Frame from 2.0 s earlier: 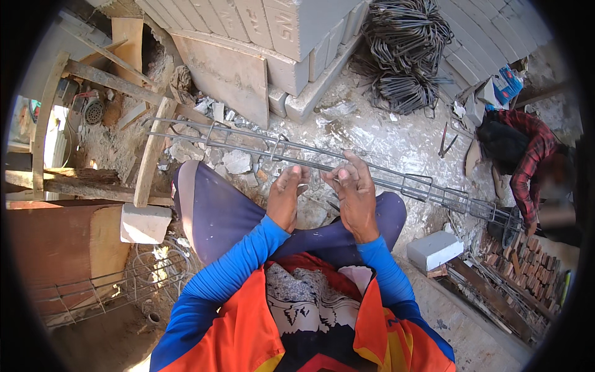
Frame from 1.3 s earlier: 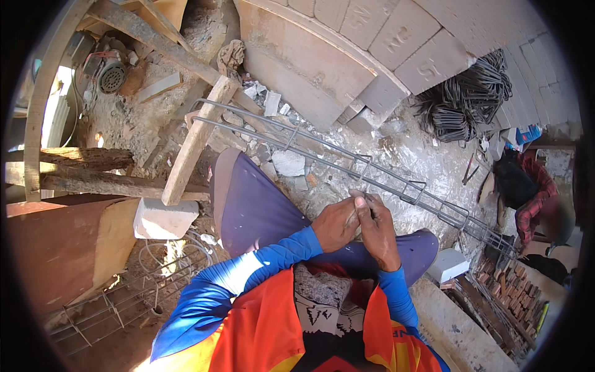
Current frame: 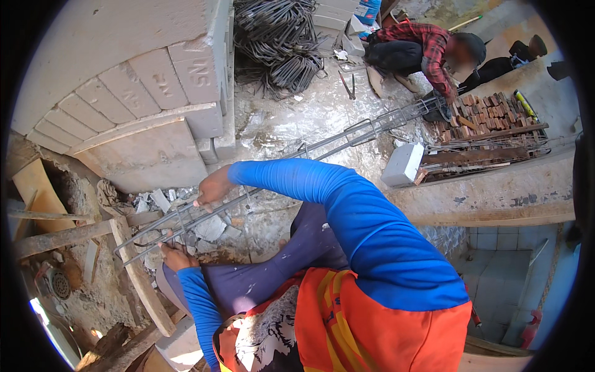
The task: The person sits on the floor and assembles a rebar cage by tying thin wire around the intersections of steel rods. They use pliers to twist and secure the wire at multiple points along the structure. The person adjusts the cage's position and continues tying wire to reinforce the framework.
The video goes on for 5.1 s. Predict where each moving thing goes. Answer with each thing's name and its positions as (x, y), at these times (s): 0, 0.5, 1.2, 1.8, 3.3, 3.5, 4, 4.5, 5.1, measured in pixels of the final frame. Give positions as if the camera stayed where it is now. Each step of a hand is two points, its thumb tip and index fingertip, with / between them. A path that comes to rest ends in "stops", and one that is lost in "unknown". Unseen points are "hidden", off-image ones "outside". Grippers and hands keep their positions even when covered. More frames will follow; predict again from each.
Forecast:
long steel rebar cage: (274, 170) (245, 183) (235, 186) (241, 187) (229, 194) (230, 195) (236, 191) (232, 196) (233, 189)
thin tie wire: (165, 244) (168, 246) (168, 243) (170, 240) (173, 254) (160, 245) (200, 247) (168, 241) (194, 232)
left hand: (162, 242)/(165, 235) (163, 244)/(167, 238) (165, 240)/(169, 233) (167, 238)/(171, 230) (175, 254)/(184, 256) (155, 241)/(165, 240) (200, 250)/(200, 240) (160, 237)/(170, 235) (196, 235)/(196, 227)
right hand: (196, 207)/(211, 205) (202, 203)/(212, 196) (206, 198)/(213, 191) (204, 199)/(215, 190) (193, 197)/(191, 187) (198, 204)/(210, 200) (203, 199)/(208, 189) (202, 207)/(198, 194) (208, 217)/(215, 210)

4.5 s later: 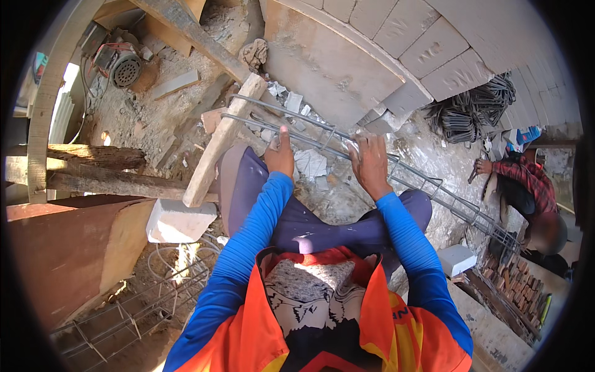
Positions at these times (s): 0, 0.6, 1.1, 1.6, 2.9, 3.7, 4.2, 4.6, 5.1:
thin tie wire: (281, 138) (310, 154) (314, 149) (317, 147) (326, 153) (323, 155) (328, 149) stops
left hand: (281, 129)/(284, 135) (310, 158)/(314, 152) (313, 153)/(312, 147) (317, 152)/(316, 147) (328, 146)/(327, 155) (324, 154)/(317, 150) stops
right hand: (351, 148)/(357, 136) (340, 158)/(345, 157) (333, 148)/(337, 141) (322, 135)/(323, 120) (326, 165)/(332, 163) (337, 167)/(336, 162) (338, 146)/(345, 152) (334, 151)/(337, 151) (335, 143)/(334, 141)

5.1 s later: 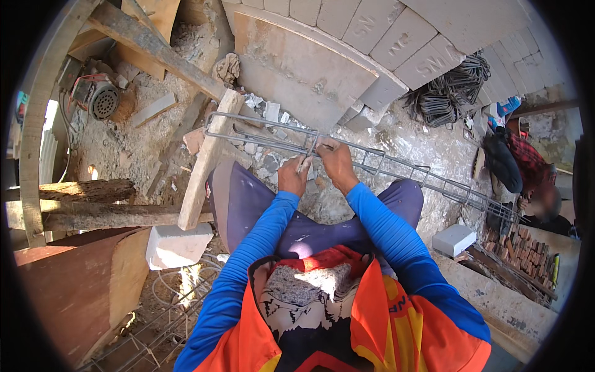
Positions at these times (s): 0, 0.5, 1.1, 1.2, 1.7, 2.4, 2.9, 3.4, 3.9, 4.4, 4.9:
long steel rebar cage: (361, 157) (358, 157) (359, 156) (360, 157) (360, 159) (363, 158) (359, 154) (370, 164) (388, 165) stops
left hand: (309, 160)/(304, 158) (310, 159)/(307, 157) (308, 161)/(306, 155) (309, 161)/(306, 156) (316, 167)/(310, 164) (220, 122)/(216, 124) (211, 120)/(213, 109) (207, 115)/(206, 109) (201, 119)/(201, 112) (197, 124)/(198, 120) (201, 124)/(192, 127)
right hand: (318, 146)/(317, 145) (318, 158)/(327, 151) (309, 151)/(322, 156) (307, 155)/(320, 159) (312, 168)/(314, 171) (303, 182)/(293, 195) (339, 138)/(350, 157) (336, 143)/(348, 159) (326, 145)/(339, 152) (324, 139)/(338, 151) (326, 146)/(340, 151)

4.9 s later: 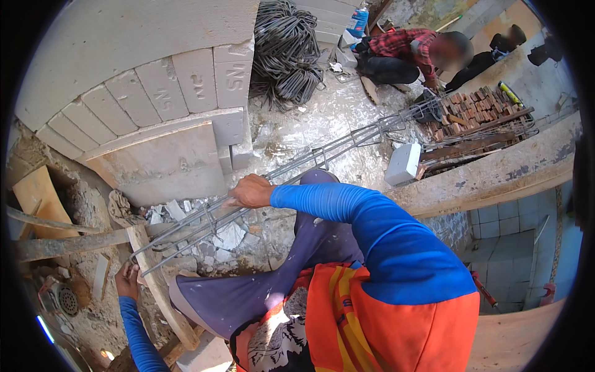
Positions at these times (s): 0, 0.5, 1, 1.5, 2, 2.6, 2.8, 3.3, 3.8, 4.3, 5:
long steel rebar cage: (284, 177) (285, 174) (257, 192) (257, 190) (293, 174) (311, 169) (313, 170) (284, 178) (289, 174) (294, 171) (252, 200)
long-handled steel pliers: hidden hidden hidden hidden (349, 188) (324, 205) (326, 208) (351, 209) (370, 198) (366, 176) (328, 191)
left hand: (136, 266)/(132, 273) (136, 266)/(135, 266) (140, 263)/(134, 258) (136, 268)/(140, 265) (126, 273)/(124, 267) (122, 278)/(118, 270) (122, 277)/(118, 272) (135, 267)/(118, 275) (142, 266)/(127, 273) (144, 263)/(130, 271) (177, 236)/(169, 226)
right hand: (226, 208)/(242, 199) (228, 206)/(243, 196) (232, 201)/(244, 196) (240, 190)/(244, 180) (373, 153)/(372, 149) (325, 192)/(344, 202) (328, 197)/(344, 204) (345, 206)/(346, 208) (372, 192)/(368, 189) (370, 170)/(366, 167) (332, 190)/(323, 174)

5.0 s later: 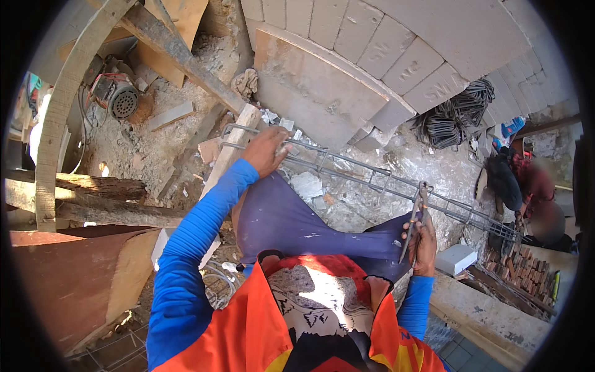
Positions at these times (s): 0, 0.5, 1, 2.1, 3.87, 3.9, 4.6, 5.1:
long-handled steel pliers: (415, 221) (368, 238) (321, 215) (328, 211) (340, 202) (338, 203) (339, 202) (329, 207)
left hand: (288, 146)/(286, 134) (306, 150)/(298, 142) (307, 170)/(333, 149) (235, 140)/(227, 146) (226, 139)/(227, 139) (226, 140)/(226, 139) (229, 142)/(220, 140) (224, 137)/(220, 135)
right hand: (419, 224)/(421, 207) (372, 245)/(371, 225) (329, 210)/(323, 195) (322, 216)/(329, 202) (343, 217)/(355, 213) (339, 218)/(351, 217) (343, 217)/(360, 205) (321, 227)/(330, 226)

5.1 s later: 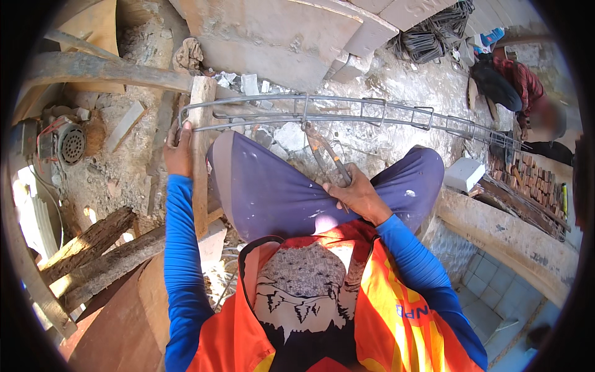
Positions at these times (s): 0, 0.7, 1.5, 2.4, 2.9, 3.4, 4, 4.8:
long steel rebar cage: (361, 110) (359, 109) (360, 111) (393, 114) (369, 111) (374, 108) (372, 114) (391, 116)
left hand: (185, 124)/(180, 122) (184, 123)/(183, 117) (182, 119)/(180, 114) (288, 118)/(283, 116) (301, 108)/(309, 116) (307, 106)/(315, 115) (295, 110)/(304, 119) (288, 109)/(295, 116)
right hand: (325, 184)/(334, 178) (342, 169)/(321, 180) (340, 164)/(340, 154) (330, 99)/(334, 112) (331, 99)/(341, 106) (332, 96)/(349, 104) (324, 103)/(338, 104) (323, 106)/(336, 104)

